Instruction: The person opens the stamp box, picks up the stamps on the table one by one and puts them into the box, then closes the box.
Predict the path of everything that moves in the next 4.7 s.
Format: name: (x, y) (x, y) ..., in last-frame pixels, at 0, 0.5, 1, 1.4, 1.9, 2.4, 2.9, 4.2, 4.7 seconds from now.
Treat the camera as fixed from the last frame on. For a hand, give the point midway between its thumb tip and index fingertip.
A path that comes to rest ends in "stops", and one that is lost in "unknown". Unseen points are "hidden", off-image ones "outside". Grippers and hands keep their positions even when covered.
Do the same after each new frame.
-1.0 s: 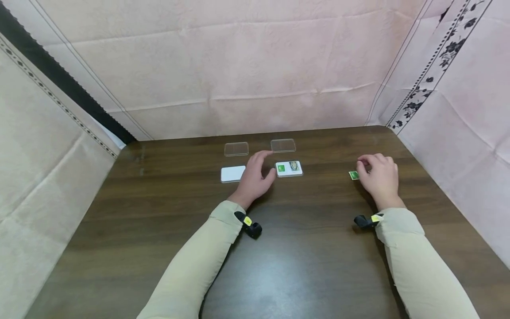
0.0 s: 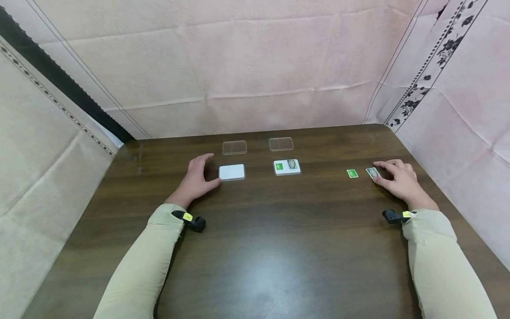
large white stamp with oval picture: (373, 173) (372, 172) (373, 171) (374, 170) (375, 171) (375, 170) (376, 165) (345, 158) (326, 158)
right hand: (373, 171) (371, 171) (373, 172) (371, 169) (371, 170) (371, 169) (374, 162) (348, 154) (329, 154)

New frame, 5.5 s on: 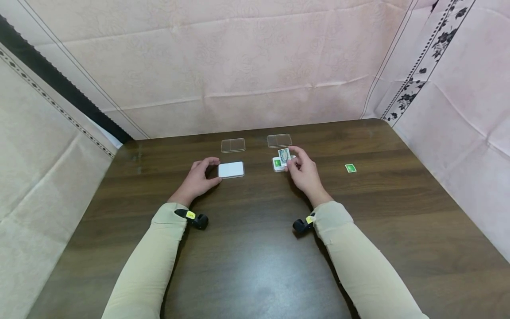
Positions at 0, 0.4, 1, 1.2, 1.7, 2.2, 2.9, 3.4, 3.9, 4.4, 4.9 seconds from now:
large white stamp with oval picture: (284, 156) (261, 160) (241, 165) (240, 166) (236, 166) stops
right hand: (287, 154) (263, 158) (242, 161) (241, 162) (236, 164) (236, 163) (236, 164) (257, 163) (315, 158) (353, 161) (351, 164)

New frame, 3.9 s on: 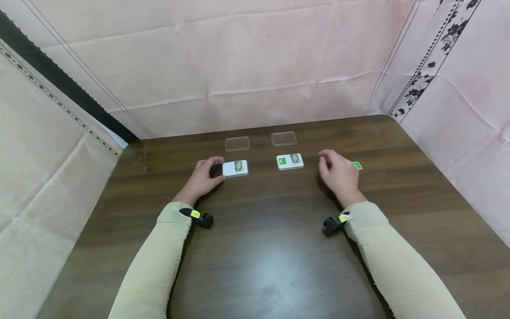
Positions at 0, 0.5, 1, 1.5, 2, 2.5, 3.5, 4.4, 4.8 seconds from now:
small green stamp: (357, 166) (357, 166) (357, 165) (356, 163) (356, 162) (351, 158) (316, 155) (285, 162) (265, 165)
right hand: (320, 155) (359, 159) (357, 161) (356, 160) (354, 159) (349, 155) (313, 154) (282, 161) (262, 165)

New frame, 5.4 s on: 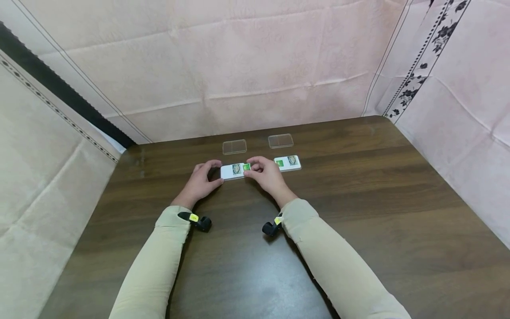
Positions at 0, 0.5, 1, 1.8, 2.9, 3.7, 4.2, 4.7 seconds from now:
small green stamp: (247, 167) (236, 168) (227, 171) stops
right hand: (244, 167) (233, 168) (223, 171) stops

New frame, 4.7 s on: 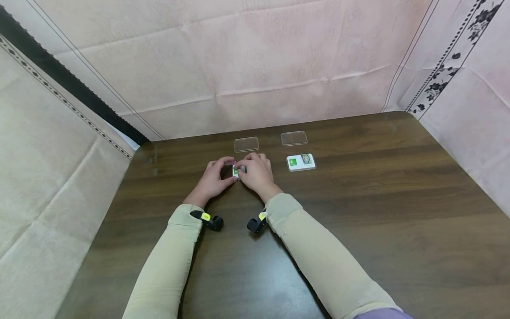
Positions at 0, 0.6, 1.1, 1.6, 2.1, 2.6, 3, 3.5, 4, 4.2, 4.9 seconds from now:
clear plastic lid: (246, 144) (246, 144) (246, 144) (246, 144) (246, 144) (248, 145) (245, 150) (245, 157) (244, 166) stops
right hand: (234, 170) (234, 169) (233, 169) (248, 137) (248, 141) (249, 141) (248, 147) (248, 154) (246, 162) (247, 164) (247, 166)

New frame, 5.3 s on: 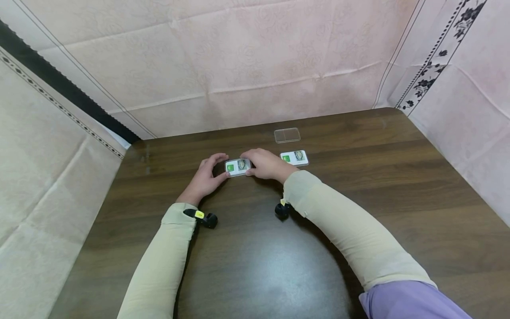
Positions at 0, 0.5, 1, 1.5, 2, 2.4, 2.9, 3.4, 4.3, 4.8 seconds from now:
clear plastic lid: (287, 135) (287, 135) (287, 135) (287, 135) (287, 135) (287, 135) (286, 135) (292, 139) (295, 155) (293, 157)
left hand: (227, 164) (226, 164) (220, 161) (226, 157) (268, 159) (280, 158) stops
right hand: (241, 165) (241, 168) (234, 163) (273, 132) (297, 128) (294, 132) (290, 133) (297, 137) (301, 152) (300, 155)

